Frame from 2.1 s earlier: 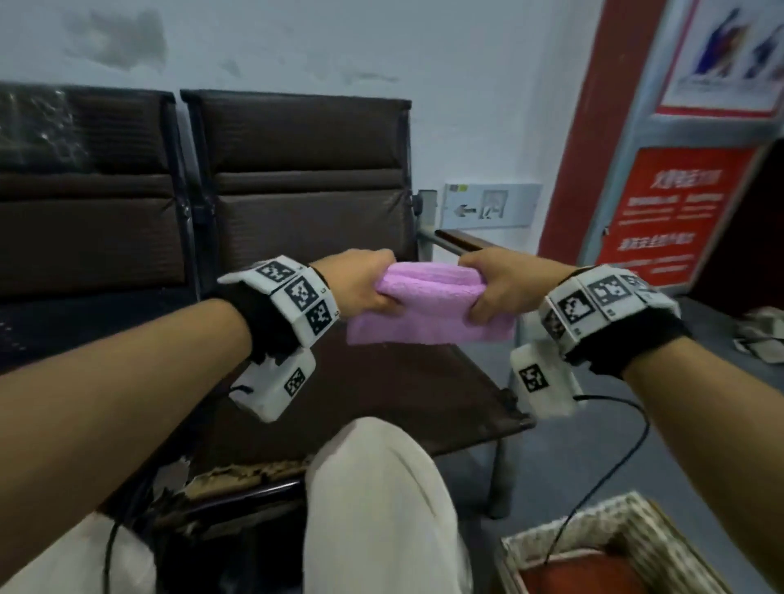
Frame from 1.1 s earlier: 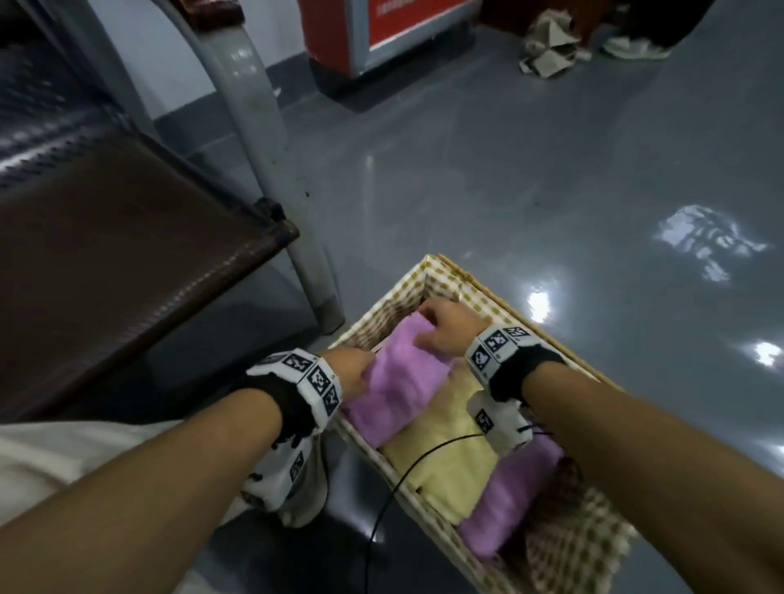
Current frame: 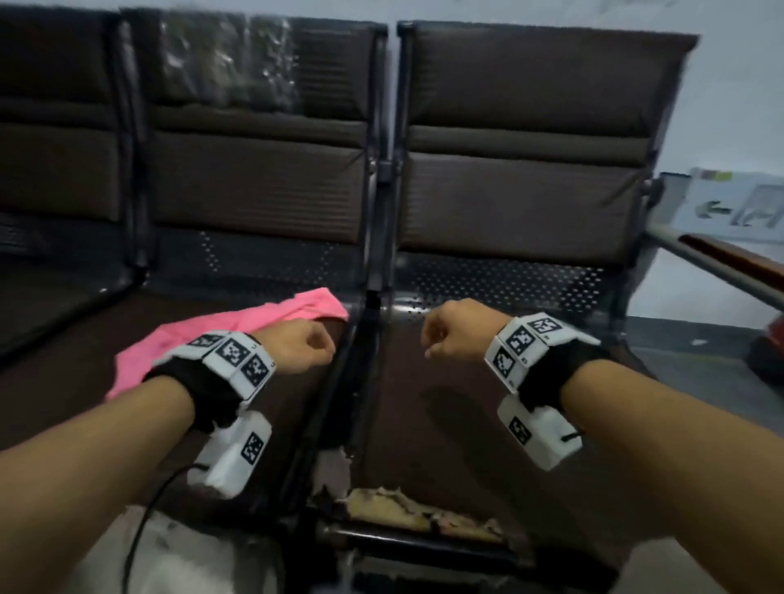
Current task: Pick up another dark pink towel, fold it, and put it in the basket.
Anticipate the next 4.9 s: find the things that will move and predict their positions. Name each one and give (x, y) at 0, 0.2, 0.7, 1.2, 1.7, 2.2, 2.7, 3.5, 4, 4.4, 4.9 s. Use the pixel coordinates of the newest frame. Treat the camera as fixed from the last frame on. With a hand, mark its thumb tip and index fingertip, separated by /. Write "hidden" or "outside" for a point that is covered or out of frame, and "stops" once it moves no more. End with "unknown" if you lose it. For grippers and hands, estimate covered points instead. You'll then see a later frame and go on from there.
dark pink towel: (227, 326) (227, 326) (232, 336) (379, 388) (436, 358) (458, 406) (431, 346) (422, 399) (397, 371) (413, 357) (410, 414)
left hand: (324, 361)/(328, 357) (254, 380)/(247, 358) (308, 354)/(303, 362) (412, 328)/(418, 334) (437, 308)/(453, 310) (506, 387)/(500, 361) (404, 253)/(427, 265) (443, 355)/(451, 337) (346, 252)/(355, 260) (330, 272)/(342, 267) (406, 360)/(409, 349)
right hand: (422, 354)/(422, 349) (359, 370)/(356, 365) (320, 381)/(325, 357) (425, 341)/(427, 349) (487, 332)/(503, 347) (511, 375)/(509, 343) (481, 339)/(478, 354) (446, 327)/(442, 330) (464, 413)/(462, 402) (490, 254)/(493, 253) (450, 401)/(440, 386)

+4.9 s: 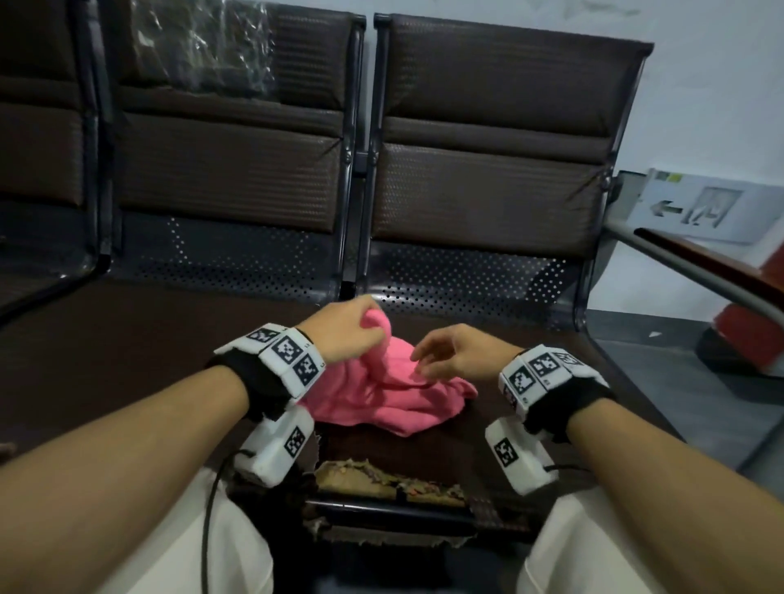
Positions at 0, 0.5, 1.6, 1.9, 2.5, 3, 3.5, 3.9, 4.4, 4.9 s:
dark pink towel: (382, 386) (409, 392) (422, 408) (435, 402) (452, 403) (476, 402) (440, 385) (450, 376) (444, 388) (442, 399)
left hand: (379, 336)/(383, 327) (421, 362)/(402, 362) (383, 317)/(368, 339) (388, 290)/(364, 323) (399, 299)/(399, 323) (478, 328)/(465, 334) (433, 324)/(418, 324) (413, 308)/(409, 332) (413, 293)/(417, 308) (421, 328)/(433, 327)
right hand: (422, 377)/(413, 363) (456, 381)/(455, 375) (509, 421)/(491, 387) (520, 359)/(517, 364) (555, 394)/(540, 375) (537, 340)/(513, 315) (463, 308)/(473, 322) (505, 283)/(497, 285) (510, 394)/(509, 388) (481, 361)/(469, 346)

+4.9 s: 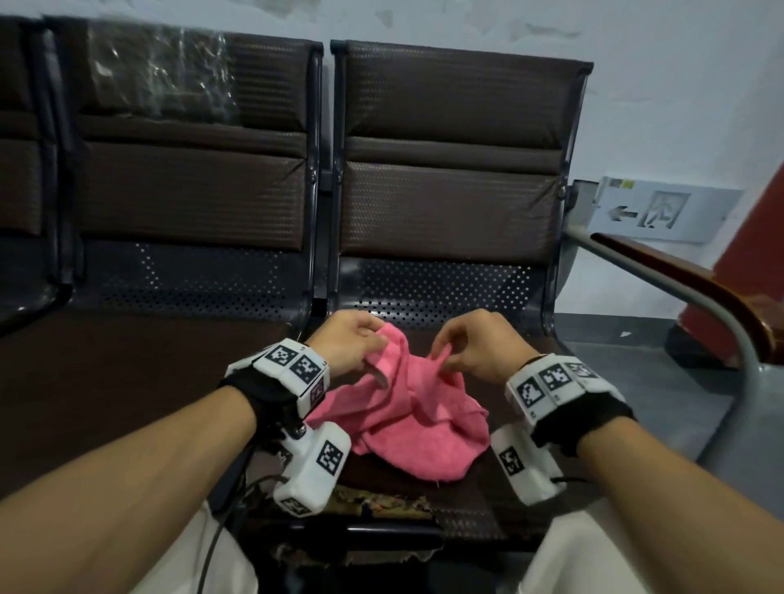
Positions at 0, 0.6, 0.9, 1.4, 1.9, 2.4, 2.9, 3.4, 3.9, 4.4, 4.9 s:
dark pink towel: (404, 410) (400, 412) (404, 415) (390, 411) (344, 403) (356, 415) (352, 393) (379, 380) (404, 352) (404, 398) (390, 420)
left hand: (382, 340)/(393, 339) (398, 334)/(407, 340) (407, 367)/(411, 355) (357, 345)/(368, 350) (244, 311)/(260, 317) (278, 331)/(292, 339) (230, 311)/(247, 312) (237, 279)/(261, 277) (205, 200)/(230, 201) (325, 276)/(328, 273) (362, 301)/(367, 300)
right hand: (441, 369)/(429, 356) (406, 352)/(410, 342) (409, 351)/(413, 345) (432, 424)/(458, 402) (478, 410)/(489, 414) (432, 417)/(443, 416) (472, 382)/(487, 371) (520, 288)/(525, 293) (589, 194)/(600, 204) (525, 297)/(525, 294) (441, 337)/(425, 326)

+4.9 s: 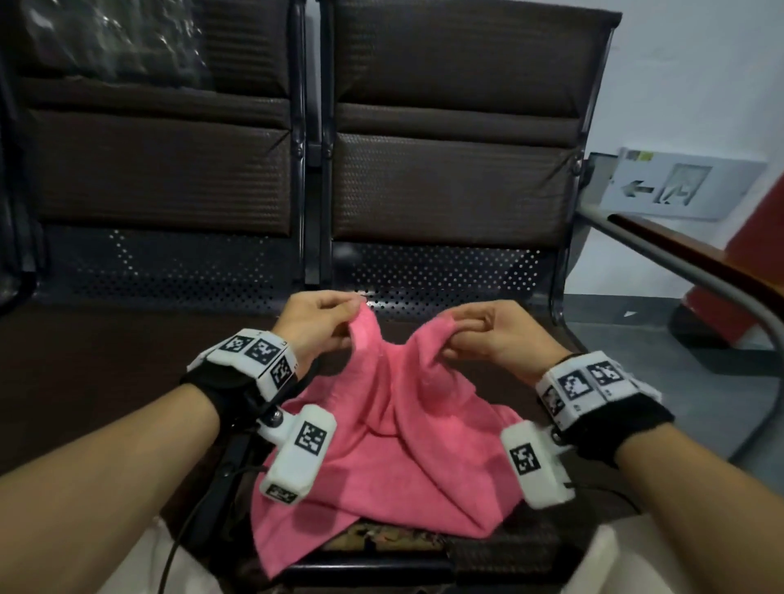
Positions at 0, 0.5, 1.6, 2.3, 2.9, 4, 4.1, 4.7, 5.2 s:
dark pink towel: (394, 441) (393, 446) (389, 440) (366, 435) (384, 429) (459, 205) (456, 283) (438, 469) (431, 433)
left hand: (360, 304)/(366, 301) (389, 327)/(390, 323) (331, 320)/(352, 320) (309, 291)/(322, 298) (327, 284)/(343, 267) (340, 83)/(366, 41) (349, 189)/(368, 158) (365, 377)/(374, 369) (387, 391)/(380, 353)
right hand: (450, 345)/(433, 333) (392, 338)/(403, 342) (431, 379)/(449, 363) (422, 361)/(438, 368) (464, 305)/(465, 309) (562, 83)/(575, 103) (533, 213)/(537, 218) (486, 390)/(494, 408) (458, 449)/(469, 429)

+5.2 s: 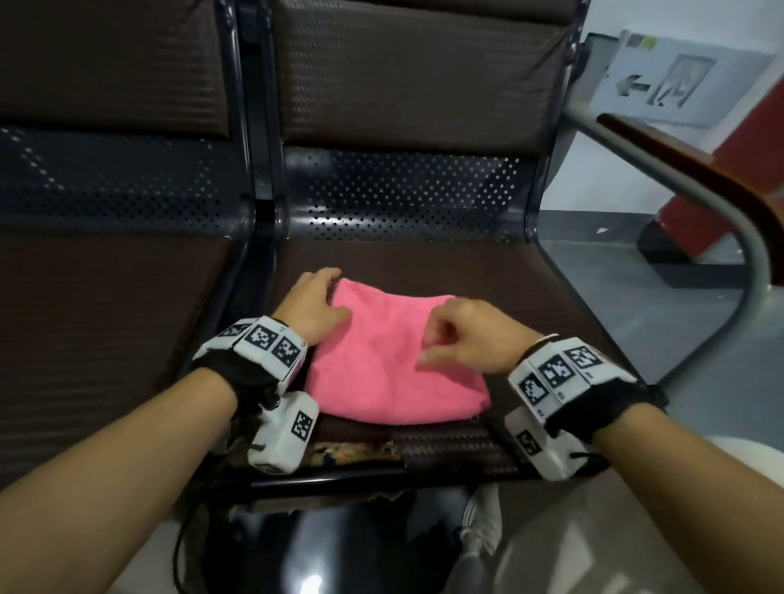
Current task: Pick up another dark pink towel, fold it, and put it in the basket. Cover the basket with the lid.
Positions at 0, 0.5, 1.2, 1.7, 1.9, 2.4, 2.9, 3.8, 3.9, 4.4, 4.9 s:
dark pink towel: (392, 355) (409, 367) (383, 368) (382, 367) (376, 377) (521, 456) outside outside stops
left hand: (348, 314)/(340, 275) (352, 402)/(355, 393) (334, 361)/(336, 361) (336, 356)/(348, 334) (342, 369)/(351, 341) (508, 535)/(505, 430) outside outside outside outside outside/(764, 572)
right hand: (419, 369)/(431, 349) (458, 388)/(449, 388) (427, 337)/(421, 318) (416, 337)/(448, 340) (405, 339)/(418, 338) (633, 387)/(612, 307) outside outside outside outside outside

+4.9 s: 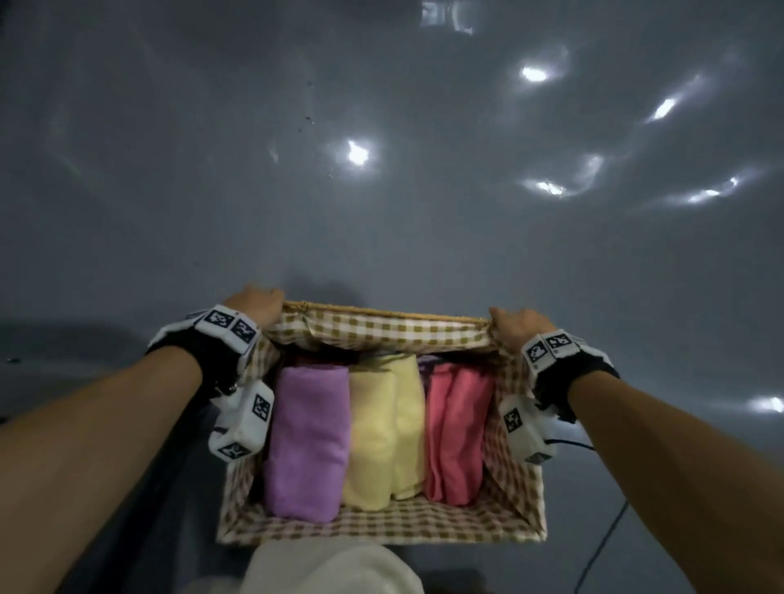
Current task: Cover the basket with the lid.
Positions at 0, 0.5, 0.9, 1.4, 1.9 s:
woven basket lid: (386, 312) (391, 249) (415, 199) (417, 371) (391, 408)
left hand: (276, 291)/(267, 310) (282, 272)/(254, 249) (259, 220)/(245, 198) (169, 377)/(202, 370) (243, 478)/(239, 427)
right hand: (500, 309)/(505, 317) (490, 294)/(512, 283) (581, 225)/(562, 235) (690, 400)/(653, 401) (509, 473)/(531, 446)

